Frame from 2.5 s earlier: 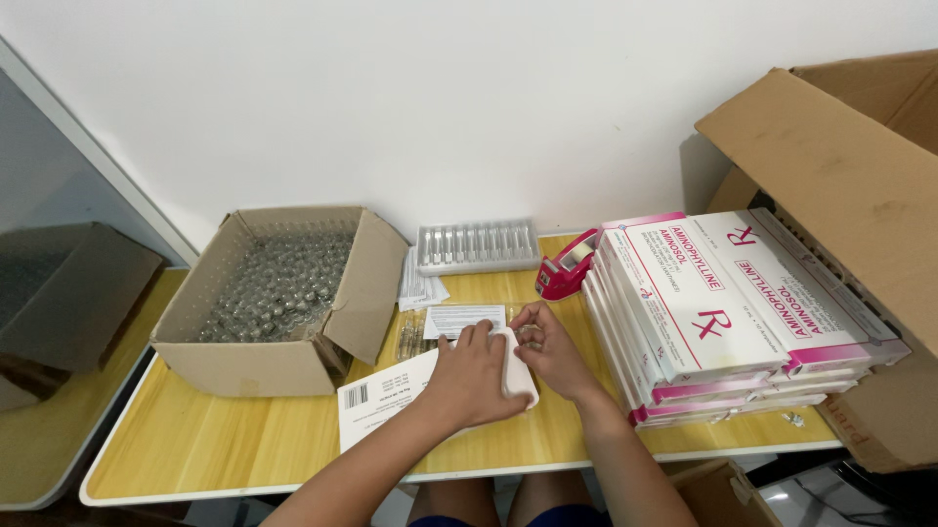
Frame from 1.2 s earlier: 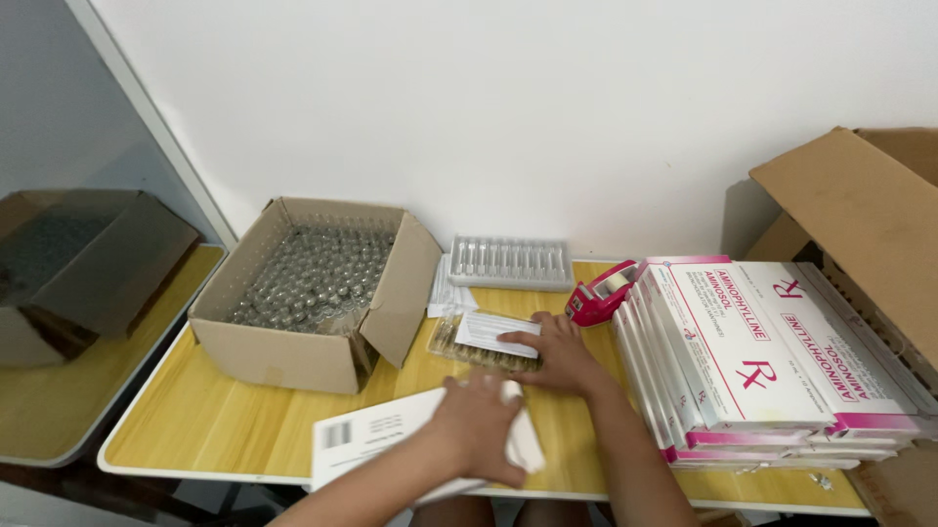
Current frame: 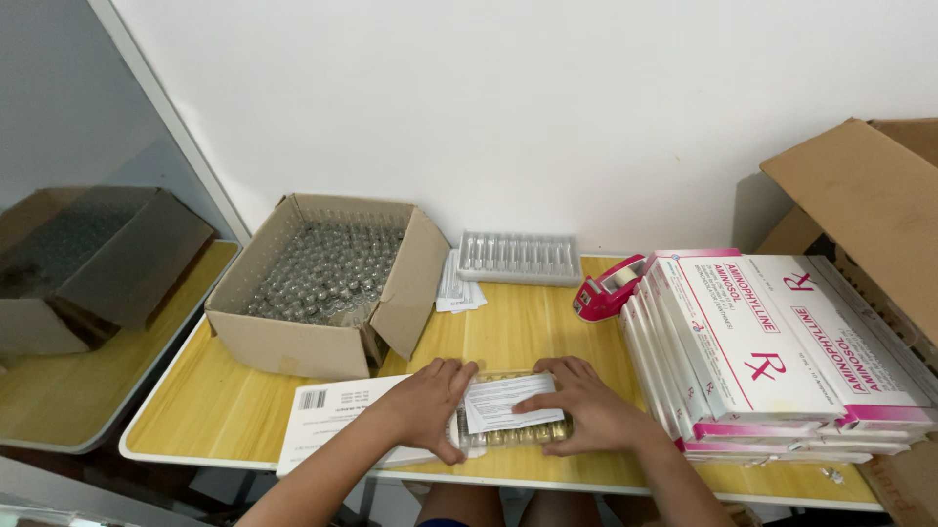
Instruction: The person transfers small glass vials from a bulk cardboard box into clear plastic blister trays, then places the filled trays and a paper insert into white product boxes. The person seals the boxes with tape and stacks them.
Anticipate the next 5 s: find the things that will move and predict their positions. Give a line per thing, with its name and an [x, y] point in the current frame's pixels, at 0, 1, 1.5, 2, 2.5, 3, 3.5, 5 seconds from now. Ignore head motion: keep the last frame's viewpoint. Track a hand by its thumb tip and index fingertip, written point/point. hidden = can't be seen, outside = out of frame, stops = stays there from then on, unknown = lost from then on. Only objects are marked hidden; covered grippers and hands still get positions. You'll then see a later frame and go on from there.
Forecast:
white and pink product box: [366, 425] [395, 417] [431, 407] [534, 311] [547, 304] [548, 309] [547, 312] [555, 307]
left hand: [458, 461]/[468, 363] [485, 457]/[495, 365] [517, 439]/[523, 351] [575, 322]/[491, 232] [580, 310]/[513, 243] [576, 297]/[529, 249] [568, 305]/[527, 261] [590, 330]/[541, 257]
right hand: [548, 455]/[514, 411] [519, 447]/[511, 380] [546, 375]/[545, 349] [559, 280]/[551, 260] [571, 253]/[544, 246] [562, 273]/[536, 241] [560, 280]/[531, 250] [584, 289]/[583, 280]

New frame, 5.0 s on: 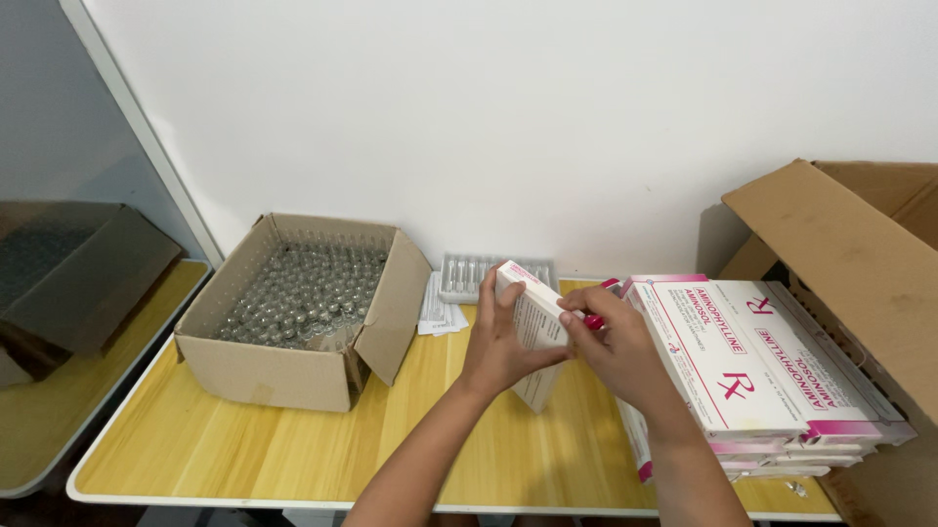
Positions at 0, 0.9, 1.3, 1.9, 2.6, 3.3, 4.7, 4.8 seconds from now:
white and pink product box: [535, 331] [541, 332] [531, 316] [765, 315] [716, 369] [721, 355] stops
left hand: [568, 354]/[522, 282] [578, 340]/[530, 277] [557, 334]/[511, 273] [671, 255]/[661, 236] [708, 331]/[714, 311] outside outside outside/[905, 265]
right hand: [565, 314]/[564, 306] [568, 320]/[561, 307] [544, 346]/[564, 300] [754, 365]/[751, 335] [794, 384]/[796, 354] outside outside outside

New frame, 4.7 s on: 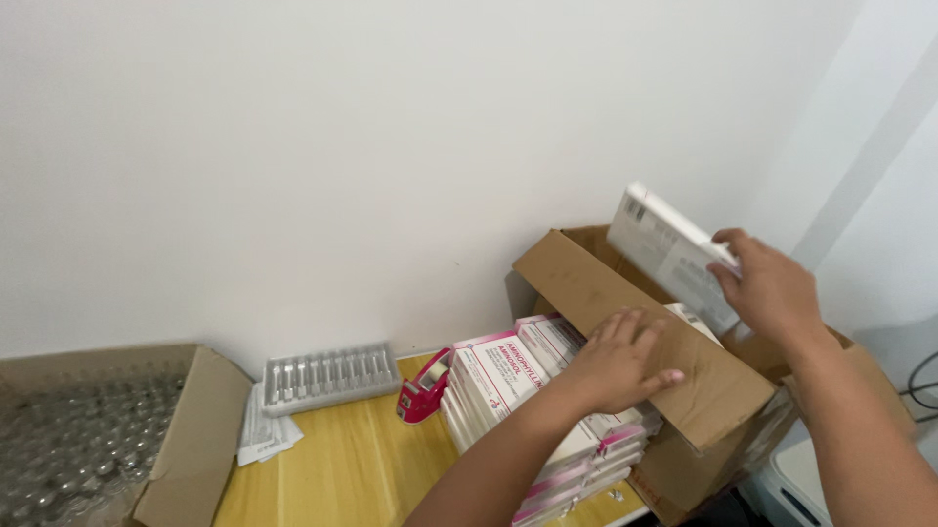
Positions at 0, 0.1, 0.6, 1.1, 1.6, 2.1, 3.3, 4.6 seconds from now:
white and pink product box: [674, 256] [657, 227] [365, 359] [307, 375] [312, 349] [333, 341] [344, 328] [325, 377]
clear plastic blister tray: hidden hidden hidden hidden hidden [336, 379] [344, 337] [314, 457]
left hand: [681, 374]/[663, 314] [642, 355]/[607, 293] [312, 353]/[385, 322] [269, 351]/[315, 347] [310, 339]/[278, 364] [338, 394]/[336, 393] [321, 325]/[328, 321] [283, 423]/[272, 407]
right hand: [710, 265]/[719, 240] [701, 245]/[716, 221] [410, 365]/[410, 345] [356, 385]/[365, 389] [408, 373]/[403, 372] [347, 420]/[347, 401] [346, 428]/[347, 386] [332, 445]/[322, 434]

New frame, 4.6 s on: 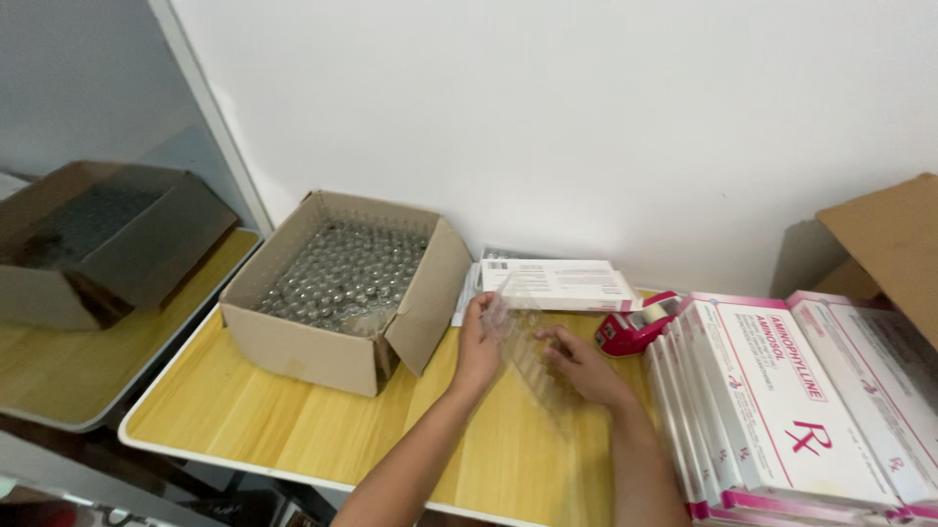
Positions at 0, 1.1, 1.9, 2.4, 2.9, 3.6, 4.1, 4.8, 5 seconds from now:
clear plastic blister tray: [528, 359] [513, 398] [512, 399] [515, 407] [515, 407] [537, 401] stops
small glass vial: hidden hidden hidden hidden [322, 287] [484, 386] [470, 385] stops
left hand: [507, 317]/[501, 299] [385, 331]/[390, 328] [355, 328]/[359, 322] [341, 314]/[340, 309] [331, 259]/[322, 270] [498, 422]/[461, 359] [488, 414]/[461, 371] [397, 320]/[391, 304] [373, 326]/[379, 313]
right hand: [542, 353]/[533, 339] [522, 365]/[522, 356] [518, 370]/[517, 362] [419, 344]/[410, 332] [349, 305]/[353, 277] [488, 366]/[488, 353] [472, 360]/[477, 352] [480, 353]/[483, 350] [476, 352]/[479, 350]

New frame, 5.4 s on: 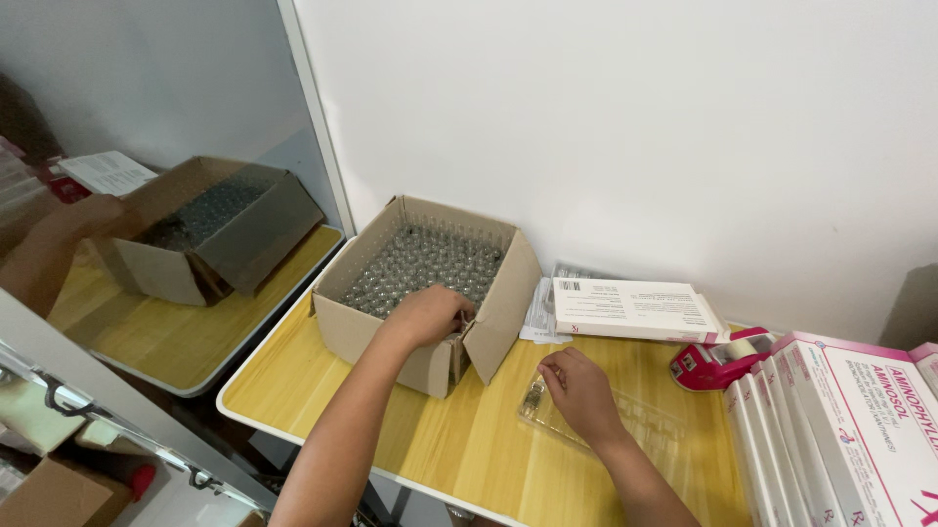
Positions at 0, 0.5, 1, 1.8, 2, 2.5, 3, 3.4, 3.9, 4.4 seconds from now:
small glass vial: hidden hidden [484, 264] [577, 376] [552, 387] [551, 395] [540, 402] stops
small glass vial: hidden hidden hidden hidden hidden hidden hidden [470, 289] [624, 385] [580, 398]
left hand: [455, 322]/[469, 318] [465, 318]/[470, 318] [476, 253]/[471, 251] [562, 331]/[571, 331] [557, 329]/[571, 335] [570, 330]/[570, 326] [437, 333]/[448, 328] [450, 282]/[464, 274] [607, 359]/[609, 341] [577, 365]/[577, 352]
right hand: [541, 367]/[543, 366] [540, 368]/[543, 367] [543, 359]/[545, 348] [579, 369]/[577, 346] [561, 380]/[561, 357] [554, 391]/[560, 366] [539, 382]/[544, 363] [553, 374]/[555, 357] [616, 371]/[612, 351] [588, 384]/[592, 364]

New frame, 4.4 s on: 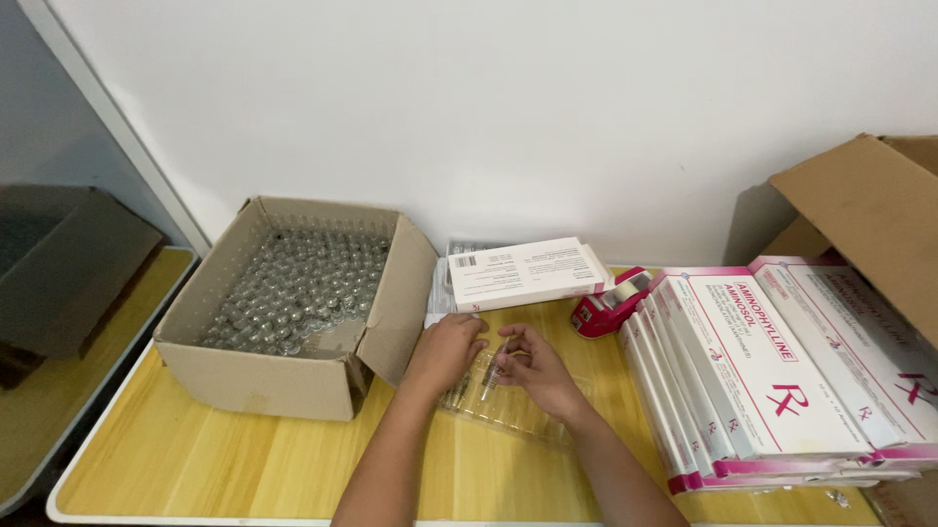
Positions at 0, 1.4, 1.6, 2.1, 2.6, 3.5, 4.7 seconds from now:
small glass vial: [491, 375] [472, 379] [470, 381] [464, 390] stops
small glass vial: hidden hidden hidden hidden hidden [440, 347] [477, 394]
left hand: [484, 342]/[483, 328] [474, 389]/[482, 341] [472, 394]/[477, 343] [443, 347]/[442, 306] [327, 348]/[329, 338] [370, 304]/[367, 299] [332, 317]/[338, 315]
right hand: [499, 357]/[500, 336] [487, 368]/[486, 352] [486, 369]/[485, 353] [489, 360]/[488, 345] [367, 328]/[364, 317] [448, 320]/[439, 300] [488, 373]/[486, 349]

